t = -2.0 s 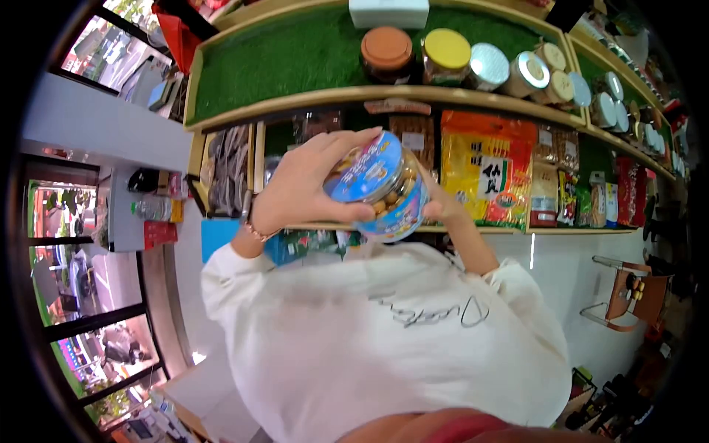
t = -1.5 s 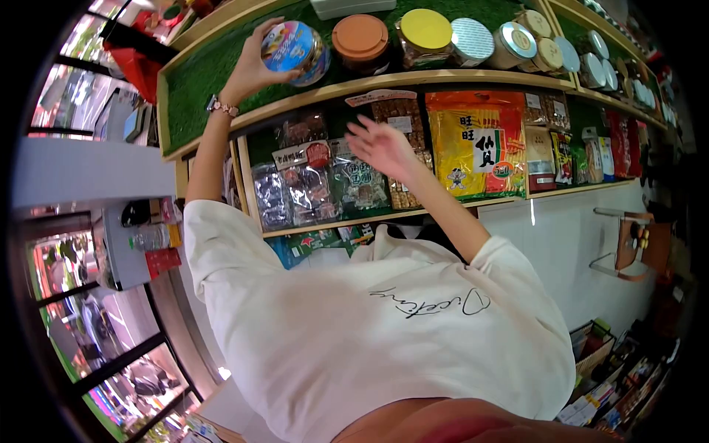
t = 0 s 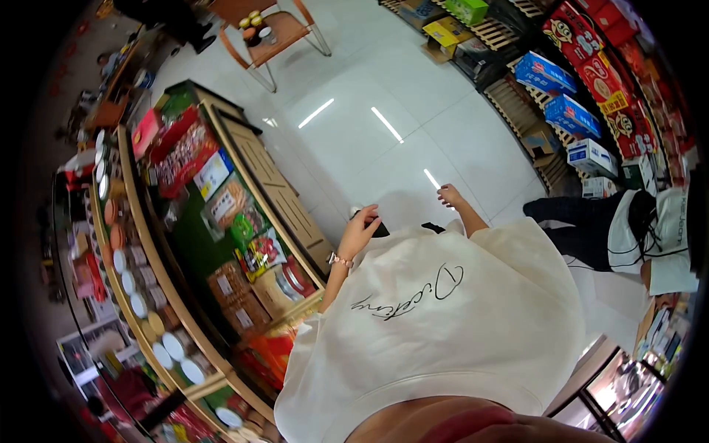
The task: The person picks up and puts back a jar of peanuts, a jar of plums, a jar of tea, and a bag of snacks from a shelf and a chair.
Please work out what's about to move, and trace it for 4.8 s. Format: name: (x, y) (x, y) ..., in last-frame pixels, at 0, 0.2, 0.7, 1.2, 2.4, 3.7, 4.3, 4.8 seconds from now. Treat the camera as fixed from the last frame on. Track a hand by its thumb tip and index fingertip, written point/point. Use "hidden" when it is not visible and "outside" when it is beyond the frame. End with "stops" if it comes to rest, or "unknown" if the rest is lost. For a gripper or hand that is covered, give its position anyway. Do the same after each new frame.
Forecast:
orange wicker armchair: (266, 31) (266, 31) (266, 31) (266, 31) (266, 31) (260, 26) (246, 37) (240, 38)
left hand: (380, 221)/(377, 208) (346, 188)/(344, 176) (281, 114)/(283, 109) (262, 120)/(260, 122) (235, 56)/(236, 61) (229, 45)/(229, 47) (218, 61)/(218, 63) (219, 67)/(211, 75)
right hand: (436, 191)/(441, 187) (421, 183)/(426, 182) (363, 108)/(373, 107) outside (251, 22)/(252, 26) (293, 5)/outside (278, 15)/(286, 9) (254, 41)/(256, 31)

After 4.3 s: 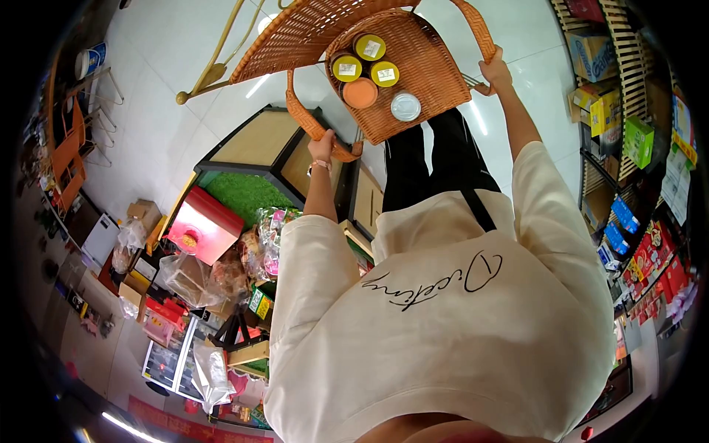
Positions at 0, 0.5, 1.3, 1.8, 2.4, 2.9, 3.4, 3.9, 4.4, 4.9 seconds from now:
clear jar with silver lid and white label: (405, 107) (405, 107) (430, 191) (413, 339) (448, 373) (442, 379) (401, 388) (396, 392) (392, 397) (383, 406)
orange wicker armchair: (393, 73) (387, 87) stops
left hand: (331, 131)/(331, 134) (339, 149)/(322, 161) (448, 211)/(410, 181) (437, 341)/(402, 327) (459, 380)/(443, 365) (451, 386)/(434, 374) (409, 391)/(402, 384) (394, 397)/(383, 394) (393, 412)/(378, 407) (393, 415)/(371, 421)
right hand: (481, 60)/(496, 45) (428, 116)/(434, 91) (439, 216)/(426, 151) (414, 369)/(374, 352) (447, 388)/(429, 382) (436, 398)/(423, 385) (395, 399)/(386, 394) (383, 403)/(384, 392) (386, 399)/(386, 391) (379, 408)/(368, 398)

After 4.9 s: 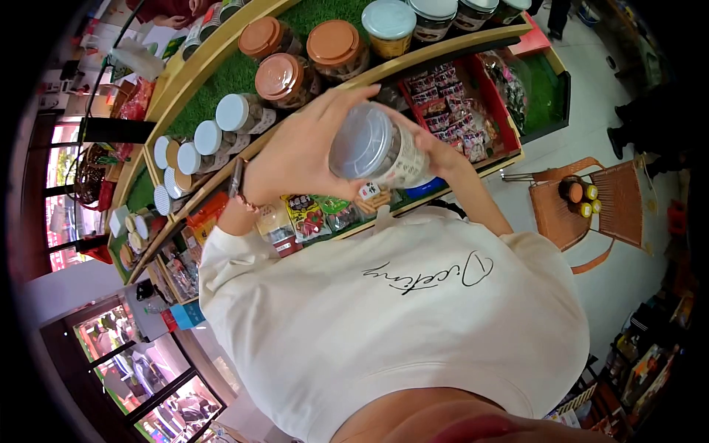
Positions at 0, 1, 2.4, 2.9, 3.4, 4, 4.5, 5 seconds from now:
clear jar with silver lid and white label: (382, 147) outside (316, 370) (263, 402) (217, 383) (189, 373) (162, 349) (134, 304)
left hand: (354, 177)/(372, 90) outside (320, 399)/(286, 378) (270, 412)/(246, 410) (220, 388)/(209, 386) (190, 376)/(181, 375) (163, 358)/(151, 349) (134, 316)/(124, 308)
right hand: (419, 135)/(373, 107) (515, 91)/(482, 79) (342, 370)/(283, 326) (280, 410)/(240, 386) (227, 393)/(201, 372) (196, 379)/(181, 366) (169, 354)/(155, 345) (143, 310)/(132, 299)

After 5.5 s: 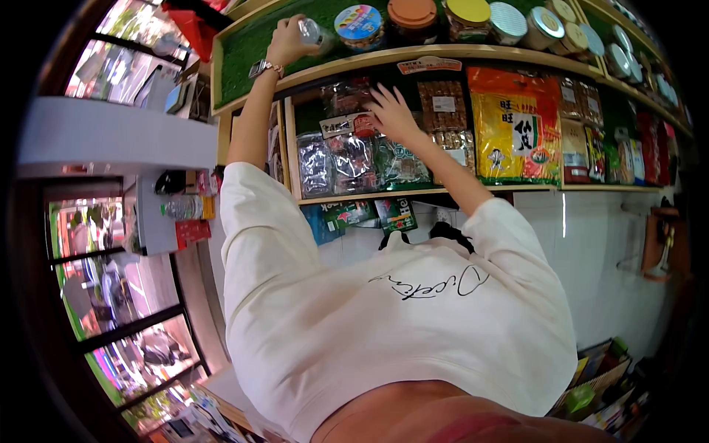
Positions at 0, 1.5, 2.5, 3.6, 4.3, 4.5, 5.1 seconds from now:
clear jar with silver lid and white label: (314, 37) (343, 46) hidden hidden hidden hidden hidden
yellow-lidded jar of brown plums: hidden hidden (665, 242) (665, 242) (664, 243) (664, 242) (682, 249)
left hand: (314, 47)/(303, 16) (514, 241)/(510, 237) (626, 217)/(621, 218) (663, 228)/(661, 225) (668, 247)/(670, 242) (667, 246)/(670, 242) (689, 253)/(689, 252)
right hand: (374, 119)/(369, 104) (518, 327)/(514, 325) (621, 274)/(617, 273) (651, 264)/(647, 265) (671, 248)/(667, 252) (670, 247)/(666, 252) (685, 250)/(684, 258)

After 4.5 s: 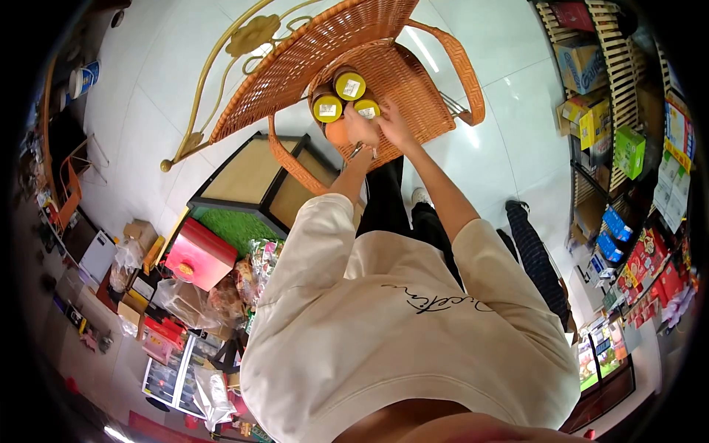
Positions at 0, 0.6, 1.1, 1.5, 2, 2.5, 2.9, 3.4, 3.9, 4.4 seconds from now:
yellow-lidded jar of brown plums: (367, 112) (391, 190) (454, 278) (455, 327) (479, 368) (495, 369) (480, 368) (461, 373) (476, 370) (479, 371)
left hand: (374, 117)/(351, 101) (403, 229)/(380, 183) (439, 393)/(439, 316) (395, 403)/(399, 343) (464, 411)/(447, 392) (496, 391)/(487, 385) (484, 385)/(478, 378) (464, 389)/(464, 382) (480, 382)/(481, 377) (503, 366)/(508, 362)
right hand: (374, 116)/(385, 98) (400, 221)/(408, 158) (464, 332)/(436, 272) (474, 376)/(446, 348) (480, 397)/(485, 377) (500, 389)/(497, 377) (483, 387)/(483, 376) (461, 388)/(464, 378) (476, 383)/(479, 374) (481, 384)/(484, 374)

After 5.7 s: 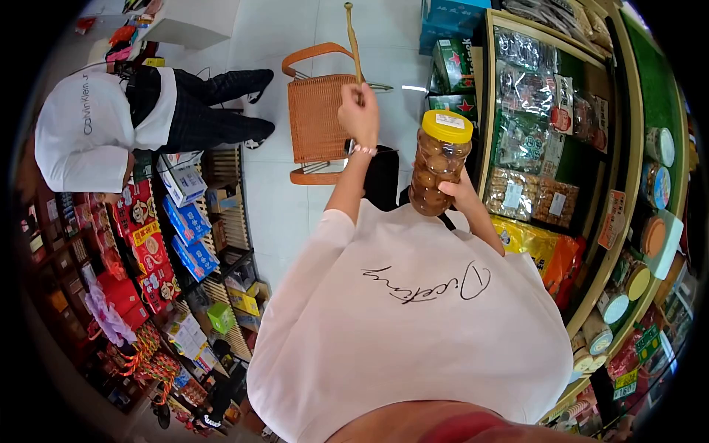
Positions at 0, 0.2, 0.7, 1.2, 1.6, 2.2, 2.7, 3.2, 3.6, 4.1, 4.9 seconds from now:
yellow-lidded jar of brown plums: (440, 162) (435, 137) (423, 62) (440, 29) (487, 41) (631, 87) (678, 125) (661, 124) (664, 116) (665, 92) hidden
orange wicker armchair: (327, 116) (319, 90) (302, 48) (310, 33) (315, 15) outside hidden hidden hidden hidden hidden
left hand: (364, 85)/(362, 92) (355, 30)/(354, 36) (335, 31)/(344, 33) (338, 21)/(349, 27) outside outside unknown
right hand: (439, 182)/(430, 151) (430, 153)/(426, 120) (401, 50)/(409, 36) (428, 16)/(426, 6) (480, 24)/(489, 15) (622, 45)/(638, 58) unknown

